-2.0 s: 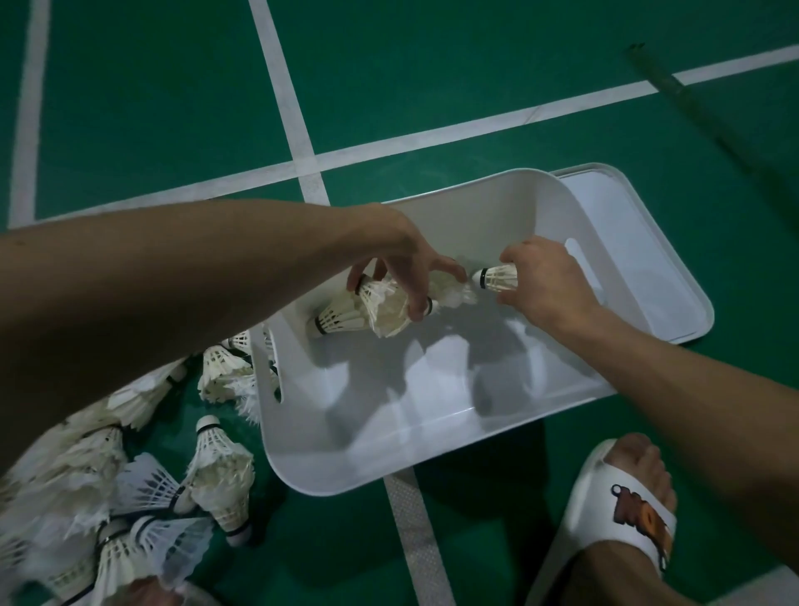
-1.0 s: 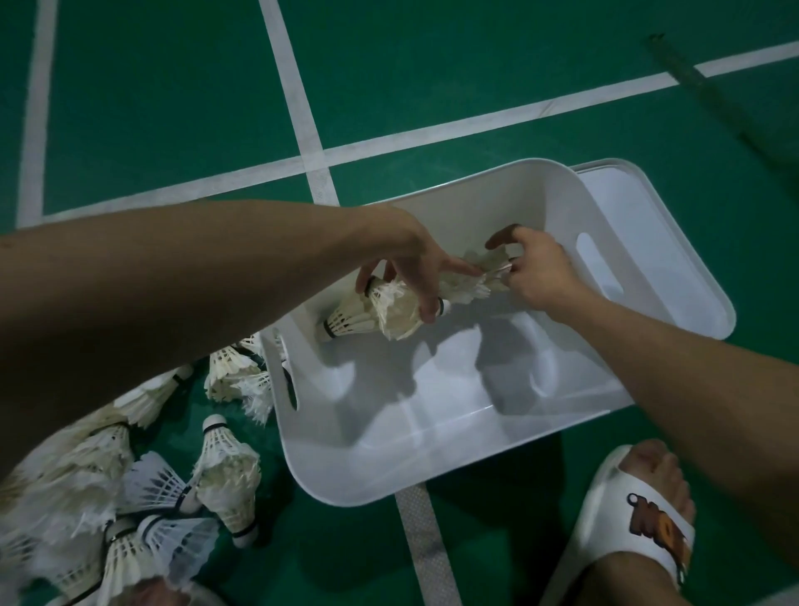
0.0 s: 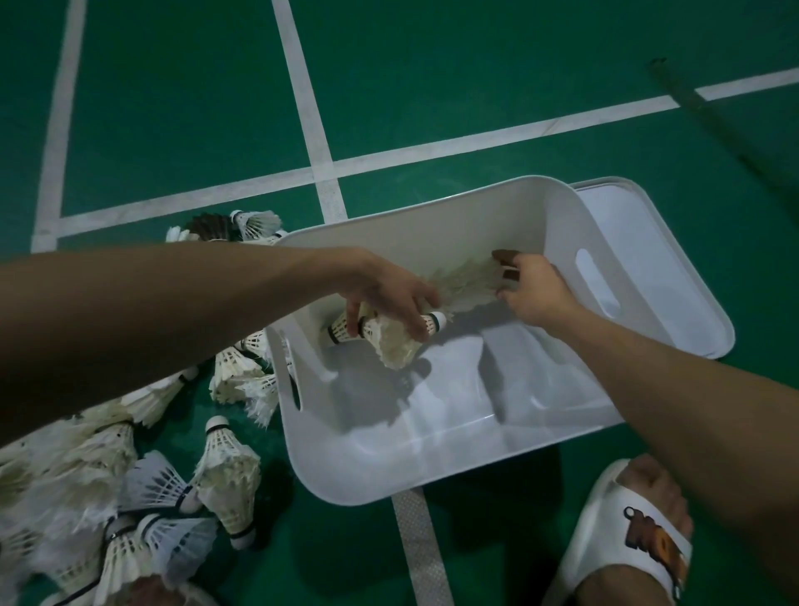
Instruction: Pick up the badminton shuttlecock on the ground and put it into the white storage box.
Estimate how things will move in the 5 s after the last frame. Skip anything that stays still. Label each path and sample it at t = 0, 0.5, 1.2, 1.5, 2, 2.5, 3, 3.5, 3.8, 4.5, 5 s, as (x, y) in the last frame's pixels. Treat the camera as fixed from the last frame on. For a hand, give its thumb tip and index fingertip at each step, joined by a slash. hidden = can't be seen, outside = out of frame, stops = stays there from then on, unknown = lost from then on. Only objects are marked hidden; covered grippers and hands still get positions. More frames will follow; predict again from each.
white feather shuttlecock: (407, 336) (416, 330) (414, 318) (462, 308) (401, 379) (369, 392) (365, 393) (368, 391) (368, 391) (364, 394) (368, 407)
white feather shuttlecock: (373, 329) (381, 330) (366, 339) (382, 314) (371, 303) (361, 302) (360, 303) (365, 306) (405, 314) (410, 373) (401, 400)
left hand: (423, 338)/(438, 304) (436, 329)/(434, 307) (390, 310)/(406, 322) (357, 332)/(392, 289) (364, 322)/(364, 269) (351, 313)/(362, 264) (345, 313)/(366, 259) (352, 320)/(377, 267) (390, 336)/(406, 288) (365, 386)/(377, 351) (363, 391)/(370, 360)
right hand: (499, 295)/(495, 255) (469, 294)/(482, 271) (408, 332)/(430, 285) (458, 331)/(462, 279) (411, 392)/(396, 354) (380, 406)/(374, 363) (381, 407)/(374, 366) (387, 383)/(396, 352) (399, 350)/(397, 264) (410, 394)/(409, 347) (407, 419)/(390, 368)

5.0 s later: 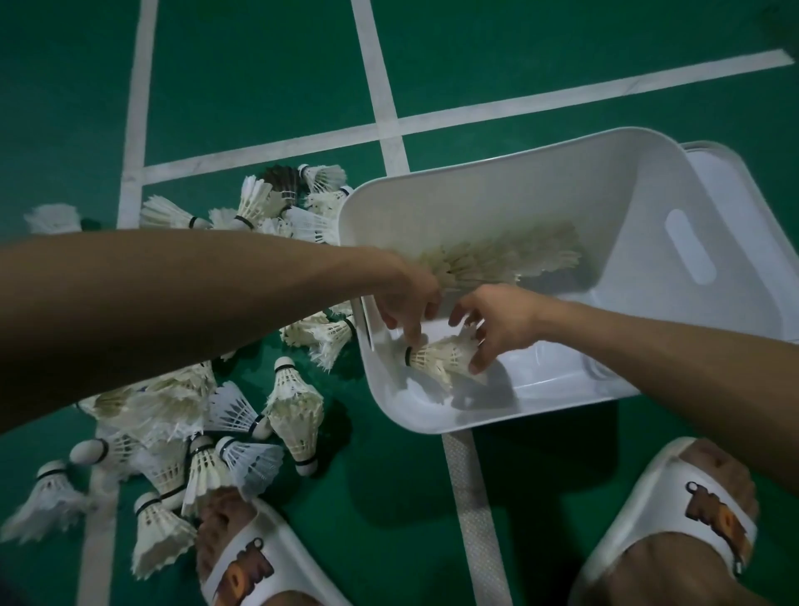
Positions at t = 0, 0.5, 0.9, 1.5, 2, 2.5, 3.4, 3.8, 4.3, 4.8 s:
white feather shuttlecock: (428, 359) (426, 345) (424, 331) (421, 329) (436, 328) stops
white feather shuttlecock: (461, 355) (449, 336) (445, 322) (452, 310) (460, 266) (198, 293) hidden hidden hidden hidden
white feather shuttlecock: (292, 389) (292, 389) (292, 389) (292, 389) (292, 389) (292, 389) (288, 404) (282, 385) (230, 329) (237, 267)
white feather shuttlecock: (301, 442) (301, 442) (301, 442) (301, 442) (301, 442) (301, 442) (301, 446) (290, 430) (225, 389) (220, 340)
bunch of white shuttlecocks: hidden hidden hidden hidden (174, 399) (174, 399) (180, 414) (175, 416) (147, 393) (152, 376)
left hand: (424, 342)/(430, 316) (423, 341)/(420, 331) (424, 331)/(414, 324) (428, 333)/(424, 326) (430, 282)/(438, 266) (175, 361)/(188, 309) (212, 415)/(226, 334) (231, 407)/(237, 381) (198, 351)/(207, 337) (215, 344)/(225, 290)
right hand: (468, 372)/(451, 324) (452, 349)/(446, 310) (448, 334)/(452, 302) (439, 339)/(444, 288) (459, 299)/(454, 249) (197, 339)/(199, 286) (264, 444)/(257, 365) (259, 413)/(247, 356) (193, 378)/(197, 313) (183, 297)/(201, 237)

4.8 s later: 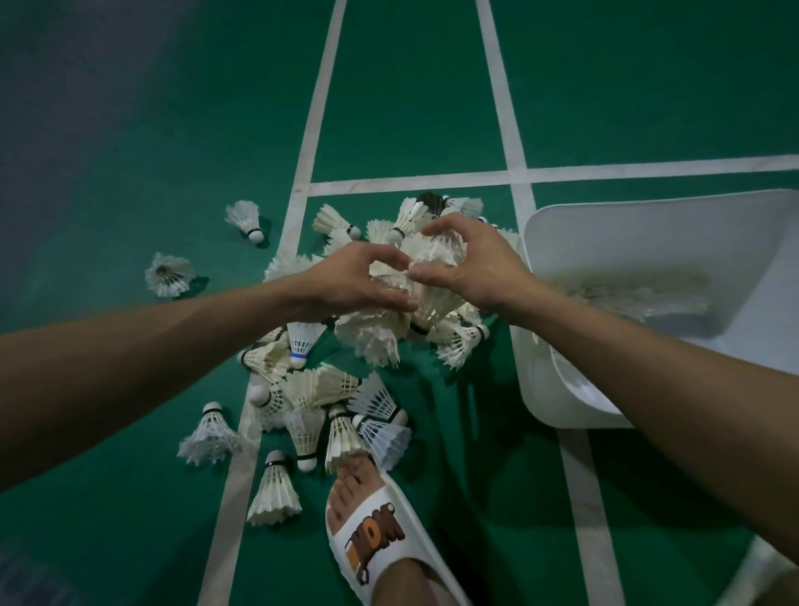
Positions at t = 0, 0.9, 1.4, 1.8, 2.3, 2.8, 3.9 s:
white feather shuttlecock: (437, 256) (583, 161) (770, 160) (751, 200) (766, 227) (679, 310) (606, 337)
white feather shuttlecock: (428, 306) (543, 217) (676, 232) (681, 245) (661, 262) (628, 287) (614, 288)
bunch of white shuttlecocks: (373, 325) (483, 239) (607, 250) (632, 271) (595, 287) (563, 303) (557, 303)
left hand: (422, 309)/(418, 274) (553, 220)/(531, 173) (681, 252)/(680, 196) (689, 259)/(707, 190) (659, 275)/(680, 241) (620, 295)/(638, 269) (610, 295)/(627, 272)
right hand: (406, 269)/(419, 229) (545, 147)/(581, 128) (744, 149)/(733, 156) (686, 224)/(703, 199) (730, 237)/(728, 208) (680, 337)/(652, 293) (625, 360)/(604, 321)

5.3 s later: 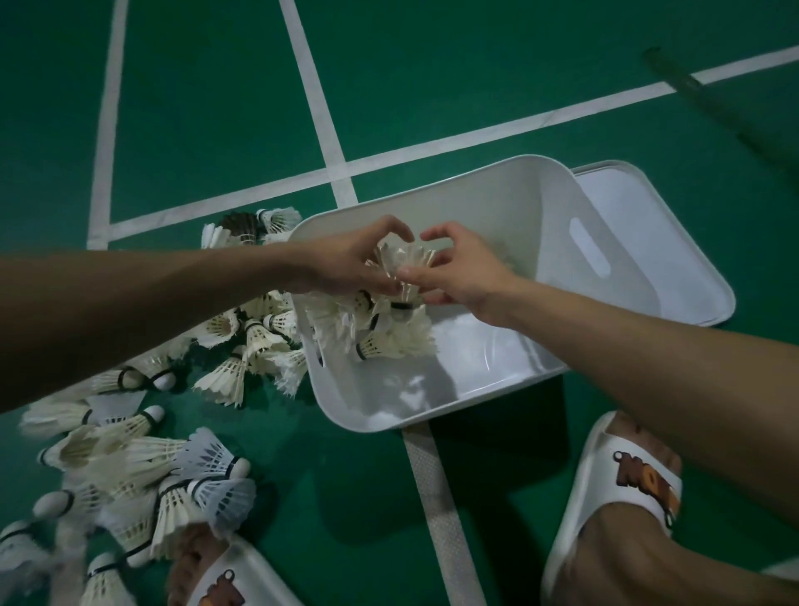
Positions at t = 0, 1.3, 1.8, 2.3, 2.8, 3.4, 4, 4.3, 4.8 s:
white feather shuttlecock: (407, 269) (446, 315) (429, 330) (427, 318) (428, 319) (435, 318) stops
white feather shuttlecock: hidden hidden hidden (377, 292) (382, 287) (403, 283) (467, 243) (494, 273) (505, 309)
bunch of white shuttlecocks: (340, 316) (337, 320) (338, 318) (334, 315) (336, 312) (344, 313) (338, 315) (356, 328) (358, 326)
left hand: (402, 289)/(413, 242) (395, 304)/(416, 274) (395, 299)/(413, 268) (394, 298)/(411, 267) (394, 297)/(414, 264) (403, 298)/(425, 249) (386, 322)/(423, 254) (395, 348)/(460, 293) (390, 351)/(456, 298)
right hand: (396, 278)/(417, 239) (444, 332)/(445, 291) (432, 343)/(444, 316) (436, 339)/(431, 290) (447, 334)/(431, 293) (414, 302)/(409, 271) (474, 242)/(482, 224) (486, 266)/(502, 253) (488, 332)/(501, 301)

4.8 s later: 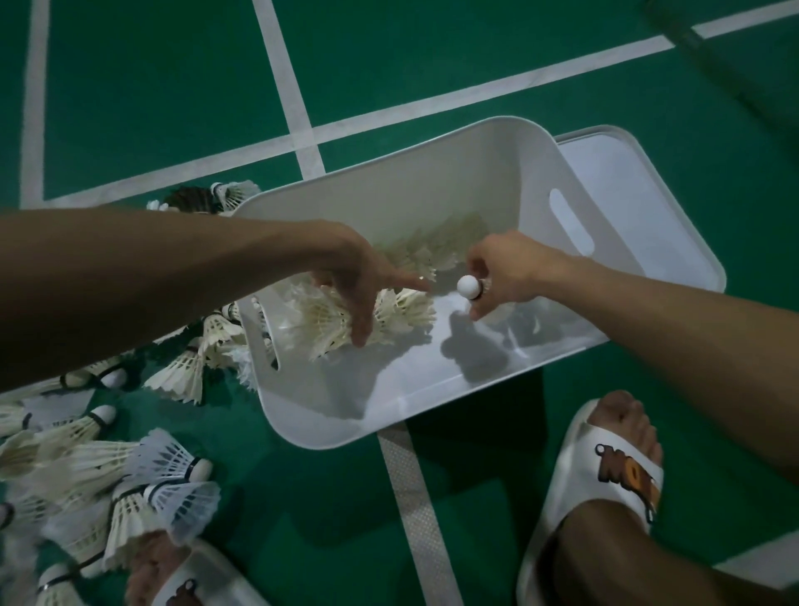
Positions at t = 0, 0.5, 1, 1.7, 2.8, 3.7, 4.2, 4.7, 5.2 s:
white feather shuttlecock: (483, 294) (459, 277) (460, 288) (436, 301) (424, 306) stops
white feather shuttlecock: hidden hidden hidden hidden (370, 275) (473, 228) (488, 255) (484, 260) (469, 271)
bunch of white shuttlecocks: (320, 317) (313, 308) (317, 309) (313, 306) (330, 294) (342, 306) (335, 292) (345, 319) (340, 312)
left hand: (355, 345)/(430, 283) (343, 335)/(407, 292) (349, 338)/(426, 288) (353, 335)/(425, 282) (372, 305)/(430, 228) (384, 311)/(415, 252) (387, 320)/(447, 263) (378, 357)/(453, 292) (371, 343)/(445, 280)
right hand: (465, 319)/(479, 284) (441, 298)/(464, 287) (457, 311)/(464, 267) (450, 312)/(444, 285) (421, 262)/(418, 238) (484, 215)/(488, 179) (461, 248)/(484, 228) (459, 272)/(473, 253) (483, 283)/(465, 262)

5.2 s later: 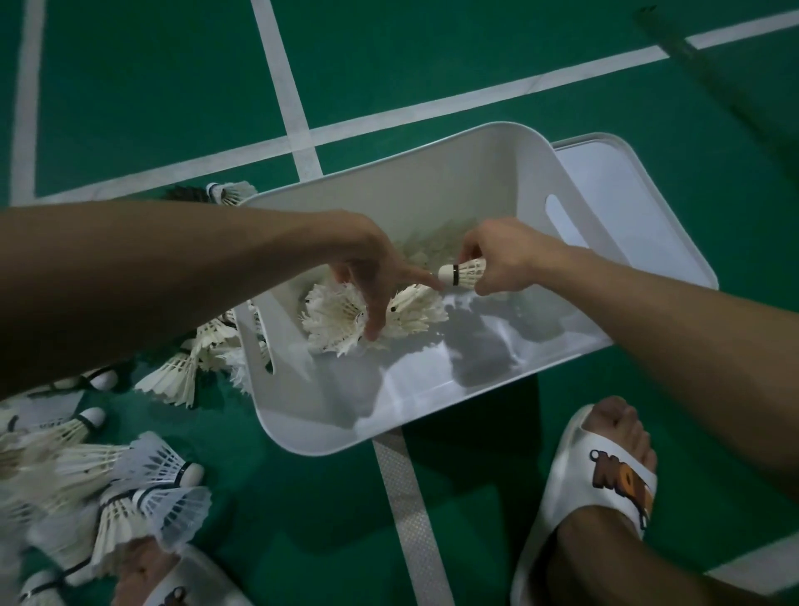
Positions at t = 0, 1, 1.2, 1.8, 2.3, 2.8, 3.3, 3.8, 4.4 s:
white feather shuttlecock: (466, 275) (465, 281) (467, 276) (459, 278) (438, 298) (444, 299) stops
bunch of white shuttlecocks: (336, 315) (331, 315) (331, 316) (330, 316) (323, 313) (313, 318) (386, 292) (424, 272) (391, 300)
white feather shuttlecock: hidden hidden hidden hidden hidden hidden (419, 307) (461, 273) (510, 266)
left hand: (367, 346)/(441, 284) (362, 345)/(438, 280) (362, 343)/(437, 279) (362, 344)/(438, 279) (359, 336)/(426, 272) (349, 341)/(411, 283) (425, 310)/(448, 260) (441, 285)/(468, 237) (421, 314)/(457, 263)
right hand: (479, 287)/(462, 266) (477, 291)/(458, 261) (479, 283)/(471, 256) (472, 279)/(462, 257) (457, 307)/(444, 282) (461, 305)/(454, 273) (443, 311)/(433, 270) (470, 279)/(467, 265) (480, 271)/(497, 247)

